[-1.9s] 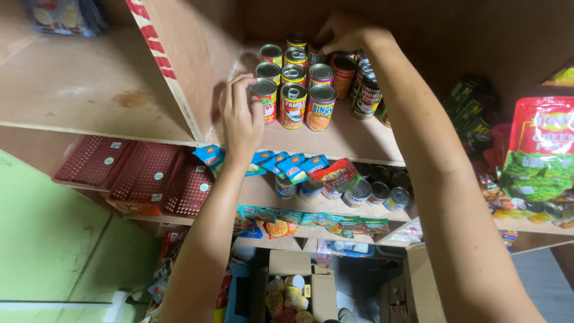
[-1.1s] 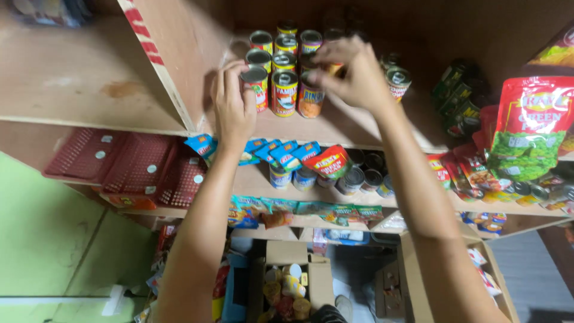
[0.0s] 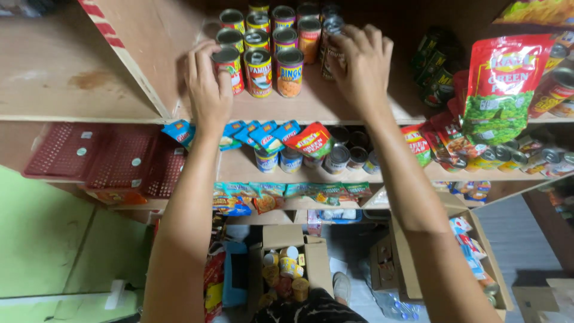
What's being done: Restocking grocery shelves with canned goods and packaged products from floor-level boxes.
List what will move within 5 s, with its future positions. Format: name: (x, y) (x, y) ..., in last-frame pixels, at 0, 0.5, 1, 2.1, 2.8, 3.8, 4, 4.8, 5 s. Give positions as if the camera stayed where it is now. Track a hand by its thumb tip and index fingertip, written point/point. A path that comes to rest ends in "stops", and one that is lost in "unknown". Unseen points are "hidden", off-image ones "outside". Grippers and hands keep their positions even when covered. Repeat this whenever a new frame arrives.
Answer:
green Young's Town sardine can: (335, 57) (336, 71) (339, 82) stops
green Young's Town sardine can: (331, 30) (331, 30) (332, 43) (340, 48) (330, 42) stops
dark Young's Town sardine can: (331, 13) (331, 13) (331, 13) (331, 13) (336, 19) (328, 26) stops
right hand: (329, 60)/(334, 37) (340, 77)/(350, 64) (338, 40)/(344, 30) (338, 76)/(343, 52) (339, 22)/(337, 12) (336, 10)/(335, 4) (327, 13)/(329, 4) (325, 7)/outside outside

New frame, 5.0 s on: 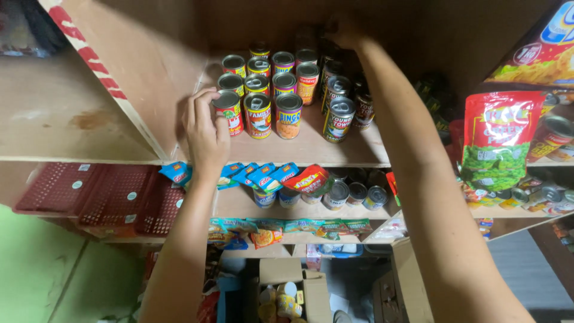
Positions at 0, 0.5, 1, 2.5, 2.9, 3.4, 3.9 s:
green Young's Town sardine can: (339, 119) (339, 119) (339, 119) (339, 119) (327, 117) stops
orange Holiday can: (307, 83) (307, 83) (307, 83) (300, 117) stops
left hand: (216, 115)/(215, 94) (216, 117)/(215, 96) (215, 115)/(213, 95) (211, 111)/(208, 94) (216, 109)/(211, 92) (278, 126)/(262, 95) (278, 121)/(271, 95)
right hand: (325, 37)/(328, 31) (326, 40)/(319, 31) (316, 46)/(316, 37) (311, 114)/(310, 96) (331, 125)/(323, 90) (327, 125)/(330, 98) (325, 124)/(327, 96)

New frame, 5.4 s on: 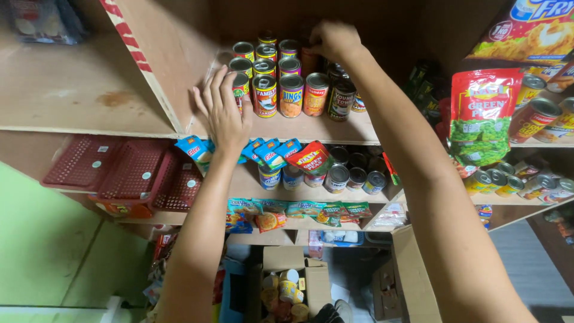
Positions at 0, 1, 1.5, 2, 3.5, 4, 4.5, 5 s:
right hand: (309, 52)/(314, 43) (318, 70)/(318, 64) (293, 72)/(286, 53) (290, 60)/(285, 48) (290, 70)/(287, 51) (288, 70)/(289, 51) (305, 69)/(308, 54) (304, 42)/(305, 31)

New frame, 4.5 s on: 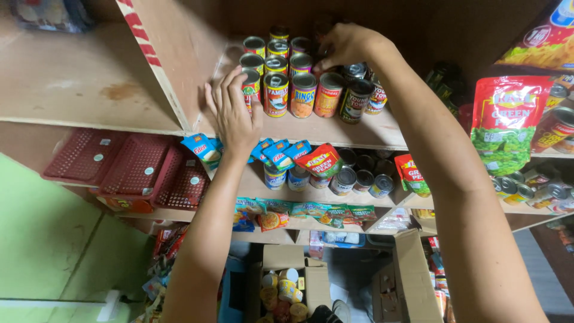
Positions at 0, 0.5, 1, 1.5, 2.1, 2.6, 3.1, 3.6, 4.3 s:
right hand: (319, 69)/(322, 52) (317, 39)/(319, 28) (319, 41)/(317, 33) (317, 45)/(321, 34) (375, 94)/(378, 69) (371, 107)/(382, 80) (361, 63)/(368, 44) (365, 71)/(365, 56) (369, 103)/(391, 81)

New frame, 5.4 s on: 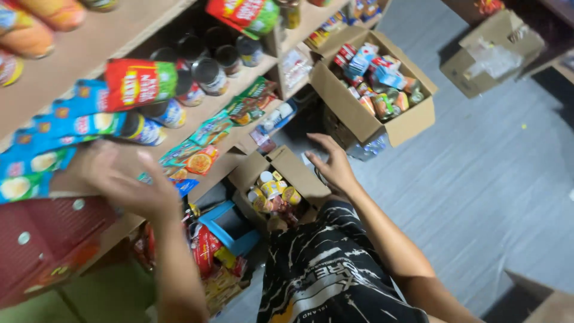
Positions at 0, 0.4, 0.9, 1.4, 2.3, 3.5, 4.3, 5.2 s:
light blue cream carton: (390, 78) (390, 78) (371, 84) (377, 95) (185, 259) (148, 319) (166, 284) (94, 215)
left hand: (141, 150)/(110, 149) (308, 177)/(306, 169) (325, 171)/(318, 156) (303, 174)/(292, 161) (231, 220)/(196, 212) (224, 253)/(209, 246) (202, 251)/(187, 245) (144, 182)/(112, 193)
right hand: (306, 154)/(309, 135) (361, 137)/(367, 123) (363, 106)/(366, 79) (377, 106)/(380, 85) (240, 215)/(232, 199) (242, 231)/(239, 221) (239, 213)/(236, 208) (231, 225)/(220, 204)

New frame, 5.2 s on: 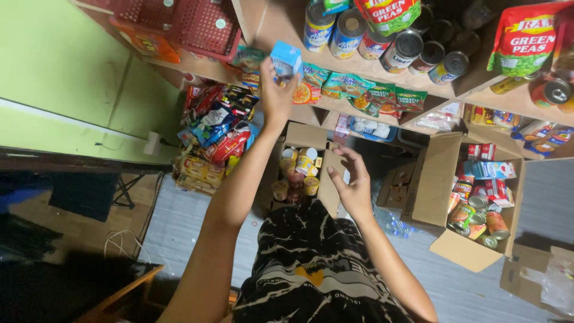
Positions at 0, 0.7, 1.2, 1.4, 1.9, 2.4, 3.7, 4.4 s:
light blue cream carton: hidden hidden hidden hidden hidden hidden (473, 156) (430, 170)
left hand: (300, 75)/(274, 58) (284, 1)/outside (294, 13)/outside (297, 18)/(295, 4) (293, 27)/(292, 9) (370, 170)/(370, 151) (411, 189)/(414, 170) (419, 194)/(422, 170)
right hand: (329, 170)/(341, 148) (336, 173)/(344, 158) (344, 168)/(352, 155) (343, 167)/(350, 154) (366, 173)/(371, 163) (400, 187)/(407, 180) (486, 158)/(484, 144) (434, 167)/(440, 163)

